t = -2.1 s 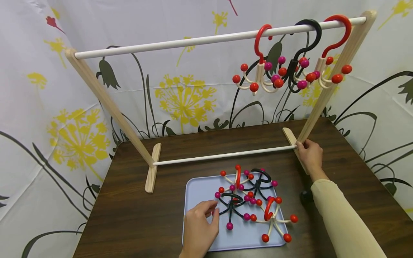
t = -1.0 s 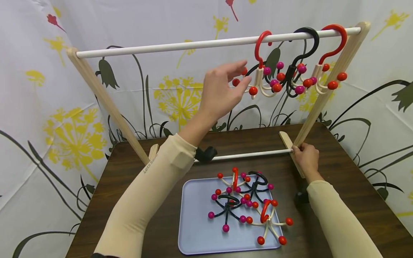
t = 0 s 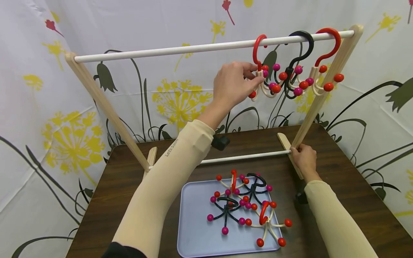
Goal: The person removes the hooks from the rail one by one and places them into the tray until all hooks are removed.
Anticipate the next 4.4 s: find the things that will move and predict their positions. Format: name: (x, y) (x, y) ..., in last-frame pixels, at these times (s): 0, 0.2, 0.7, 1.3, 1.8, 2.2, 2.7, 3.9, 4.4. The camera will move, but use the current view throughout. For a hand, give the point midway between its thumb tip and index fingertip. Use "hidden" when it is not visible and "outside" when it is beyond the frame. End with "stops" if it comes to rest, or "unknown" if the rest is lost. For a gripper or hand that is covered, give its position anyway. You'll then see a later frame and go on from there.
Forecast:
red and cream hook with red balls: (260, 75) (260, 74) (254, 74) (246, 68) (231, 72) (210, 90) (199, 129) (201, 184) (200, 183)
left hand: (252, 74) (254, 75) (247, 74) (240, 67) (225, 72) (206, 89) (193, 128) (193, 182) (192, 182)

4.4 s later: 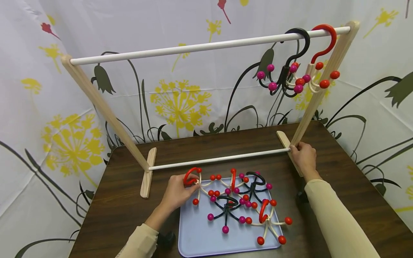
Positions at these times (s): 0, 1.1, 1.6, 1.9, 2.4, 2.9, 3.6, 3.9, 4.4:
left hand: (192, 182) (191, 186) (190, 186) (189, 186) (183, 188) (167, 161) (248, 86) (268, 71) (281, 68)

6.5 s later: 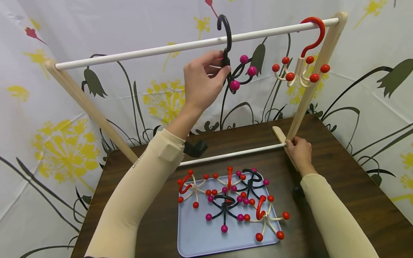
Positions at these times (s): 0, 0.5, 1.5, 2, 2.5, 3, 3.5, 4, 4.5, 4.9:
black hook with magenta balls: (226, 64) (214, 107) (184, 212) (183, 215) (187, 211) (187, 208) stops
left hand: (219, 63) (208, 102) (179, 208) (177, 214) (182, 209) (182, 205) (181, 205) stops

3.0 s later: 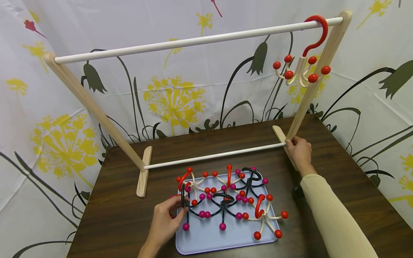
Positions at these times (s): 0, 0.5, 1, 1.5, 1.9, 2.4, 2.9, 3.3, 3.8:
left hand: (181, 203) (180, 203) (180, 201) (180, 201) (178, 201) (169, 201) (182, 172) (227, 118) (277, 69)

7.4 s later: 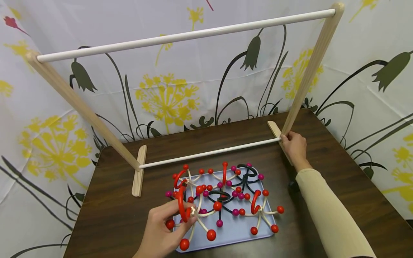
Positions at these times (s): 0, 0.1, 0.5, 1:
red and cream hook with red balls: (193, 211) (192, 219) (195, 233) (194, 232)
left hand: (189, 212) (190, 218) (192, 232) (189, 231)

